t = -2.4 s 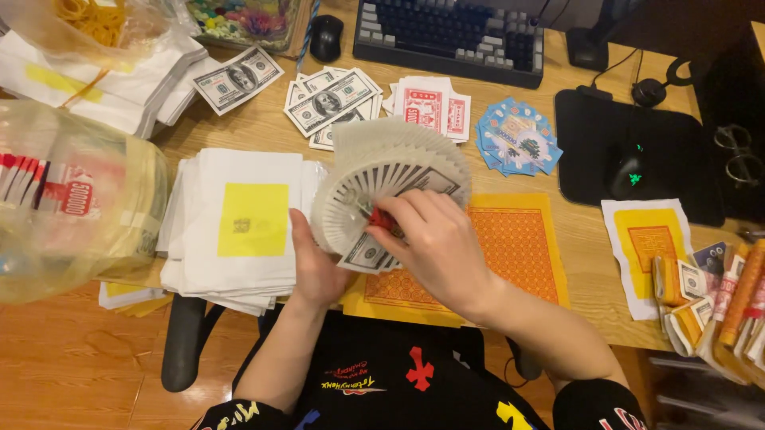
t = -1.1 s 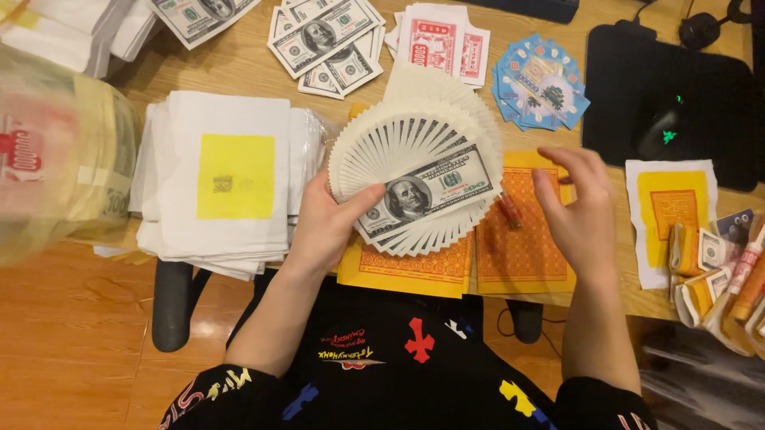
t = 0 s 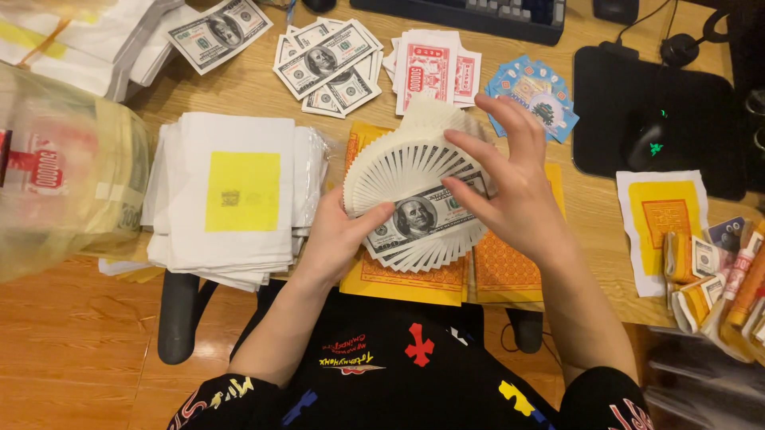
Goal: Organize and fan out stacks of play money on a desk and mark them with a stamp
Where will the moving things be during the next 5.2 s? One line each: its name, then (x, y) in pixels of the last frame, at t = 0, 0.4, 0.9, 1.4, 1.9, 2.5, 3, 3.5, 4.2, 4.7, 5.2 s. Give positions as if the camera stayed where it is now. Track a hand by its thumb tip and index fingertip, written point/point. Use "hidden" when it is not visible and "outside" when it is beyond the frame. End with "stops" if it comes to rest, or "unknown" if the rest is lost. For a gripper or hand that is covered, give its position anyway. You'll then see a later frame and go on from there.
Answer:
large fan of play dollar bills: (418, 195) (418, 194) (411, 208) stops
small bundle of play dollar bills: hidden (431, 210) (422, 212) (405, 170) (411, 179) (294, 44) (321, 40) (310, 49) (323, 52) (322, 68) (322, 68)
black mouse with green logo: (647, 140) (647, 140) (647, 140) (647, 140) (647, 140) (647, 140) (645, 128) (644, 121) (648, 119) (645, 127) (639, 139)
left hand: (392, 207)/(388, 183) (391, 206)/(385, 183) (393, 215)/(362, 145) (417, 192)/(433, 188) (422, 195)/(437, 175) (302, 36)/(294, 39) (312, 34)/(306, 22) (298, 31)/(300, 29) (310, 31)/(302, 19) (383, 106)/(382, 98) (407, 243)/(409, 239)
right hand: (443, 179)/(447, 138) (452, 174)/(458, 169) (470, 204)/(461, 146) (479, 151)/(465, 120) (455, 170)/(466, 90) (553, 125)/(556, 79) (624, 104)/(658, 89) (633, 120)/(653, 105) (636, 119)/(664, 106) (638, 97)/(669, 75) (443, 154)/(429, 138)

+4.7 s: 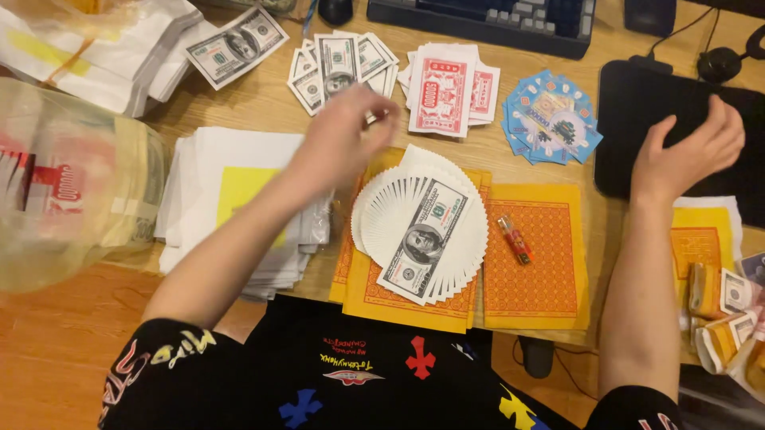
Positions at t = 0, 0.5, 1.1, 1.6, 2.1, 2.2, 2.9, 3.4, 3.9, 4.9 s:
small bundle of play dollar bills: hidden hidden hidden (431, 224) (436, 223) (446, 221) (442, 185) (443, 186) (386, 81) (336, 81)
left hand: (393, 129)/(392, 120) (413, 268)/(415, 263) (410, 267)/(413, 266) (410, 267)/(413, 266) (428, 263)/(425, 216) (440, 255)/(457, 233) (412, 205)/(409, 172) (415, 202)/(422, 182) (333, 74)/(330, 73) (437, 270)/(428, 267)
right hand: (670, 121)/(706, 100) (453, 179)/(439, 163) (412, 206)/(401, 170) (418, 205)/(416, 195) (470, 215)/(454, 149) (465, 202)/(469, 134) (461, 190)/(463, 179) (433, 208)/(445, 185) (506, 153)/(508, 131) (437, 187)/(431, 169)

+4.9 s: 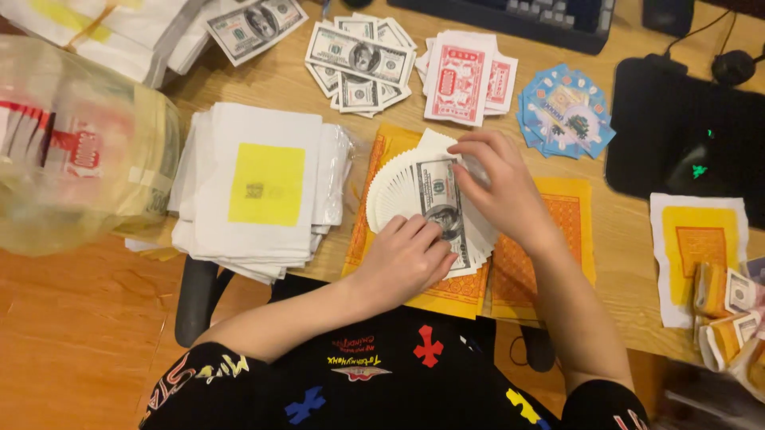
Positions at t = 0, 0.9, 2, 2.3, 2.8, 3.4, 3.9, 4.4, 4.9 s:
large fan of play dollar bills: (433, 205) (433, 205) (435, 211) (480, 176) (461, 187) (460, 218) (458, 217) (434, 223) (430, 228)
small bundle of play dollar bills: hidden hidden hidden hidden hidden hidden (456, 234) (433, 228) (437, 222)
left hand: (452, 252)/(443, 249) (446, 257)/(447, 249) (443, 263)/(448, 250) (431, 234)/(413, 224) (451, 200)/(432, 169) (450, 226)/(448, 209) (445, 223)/(439, 206) (421, 227)/(406, 190) (423, 228)/(425, 174)
right hand: (456, 171)/(451, 152) (447, 166)/(445, 123) (452, 206)/(464, 179) (489, 178)/(517, 158) (483, 197)/(527, 149) (474, 200)/(490, 151) (489, 175)/(497, 172) (465, 229)/(468, 177) (465, 220)/(460, 165)

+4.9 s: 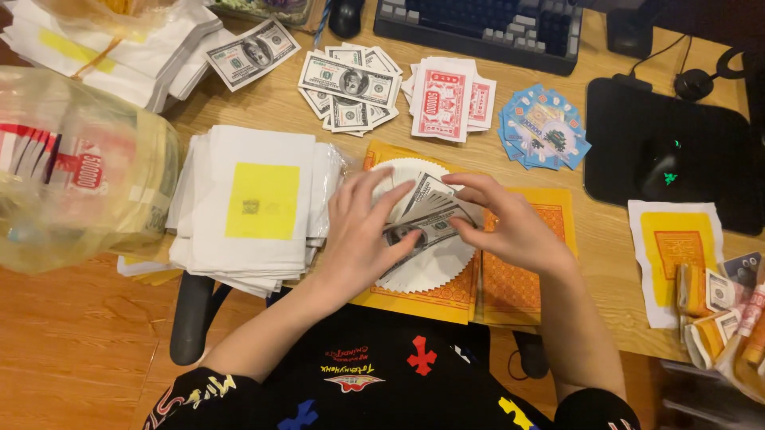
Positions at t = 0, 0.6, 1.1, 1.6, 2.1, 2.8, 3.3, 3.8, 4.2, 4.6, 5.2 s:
small bundle of play dollar bills: (424, 227) (442, 214) (448, 208) (459, 180) (452, 161) (351, 94) stops
left hand: (411, 234)/(411, 182) (429, 191)/(422, 191) (416, 165)/(423, 162) (424, 206)/(424, 161) (422, 166)/(425, 150) (383, 126)/(387, 112) (428, 260)/(415, 262) stops
right hand: (451, 224)/(442, 172) (446, 203)/(451, 185) (449, 196)/(454, 177) (464, 196)/(477, 169) (466, 198)/(478, 166) (495, 177)/(488, 165) (433, 185)/(412, 161) (431, 186)/(408, 164) (426, 181)/(410, 166) (417, 176)/(405, 160) (414, 173)/(411, 166)

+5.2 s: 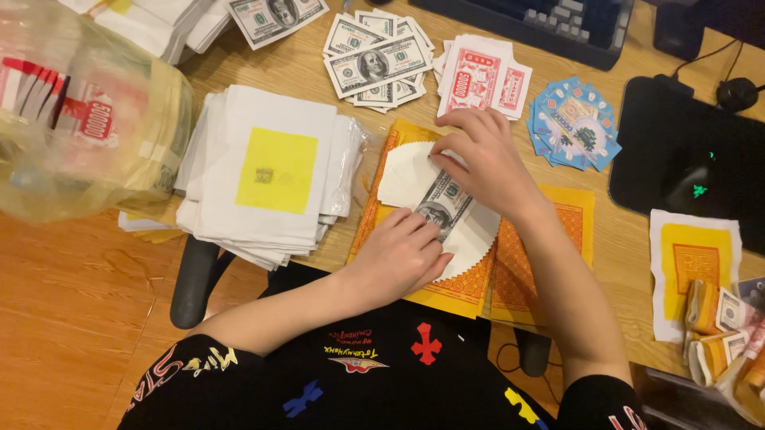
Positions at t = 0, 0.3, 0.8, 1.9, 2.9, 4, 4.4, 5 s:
small bundle of play dollar bills: hidden (447, 201) (462, 219) (415, 227) (436, 225) (293, 36) (372, 13) (377, 42)
black mouse with green logo: (690, 182) (690, 182) (690, 182) (692, 169) (665, 155) stops
left hand: (447, 253)/(429, 253) (446, 254)/(431, 253) (472, 240)/(484, 229) (419, 225)/(436, 181) (444, 245)/(454, 194) (306, 45)/(305, 20) (371, 6)/(372, 5) (368, 40)/(359, 36)
right hand: (438, 158)/(436, 150) (454, 170)/(453, 161) (499, 196)/(494, 147) (672, 173)/(717, 156) (652, 159)/(690, 136) stops

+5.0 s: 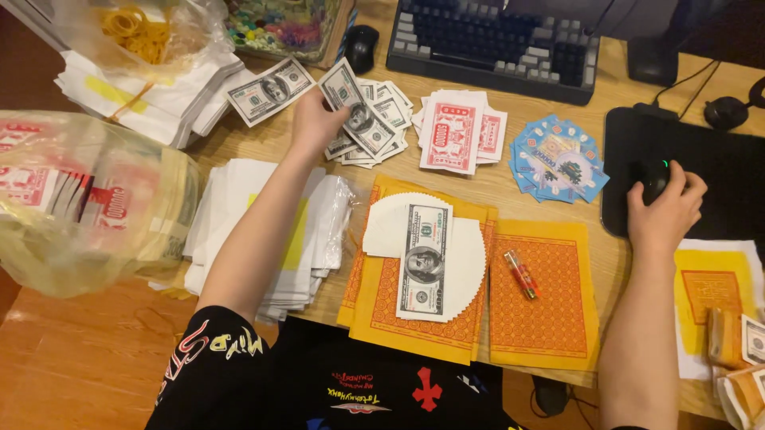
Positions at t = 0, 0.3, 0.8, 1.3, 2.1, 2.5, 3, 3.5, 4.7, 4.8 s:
black mouse with green logo: (653, 180) (650, 182) (651, 182) (654, 185) (659, 186) (658, 185) (657, 185) (658, 186) (667, 192) (667, 192)
left hand: (348, 108)/(341, 104) (347, 117)/(311, 85) (385, 143)/(374, 97) (434, 283)/(431, 277) (432, 278)/(429, 275) (431, 278)/(428, 275) (431, 278)/(428, 276) stops
right hand: (640, 186)/(673, 164) (640, 188)/(673, 164) (639, 190)/(671, 165) (642, 190)/(672, 172) (644, 191)/(681, 171) (644, 189)/(678, 168) (644, 190)/(677, 169) (643, 191)/(678, 170) (653, 194)/(688, 177) (654, 193)/(688, 176)

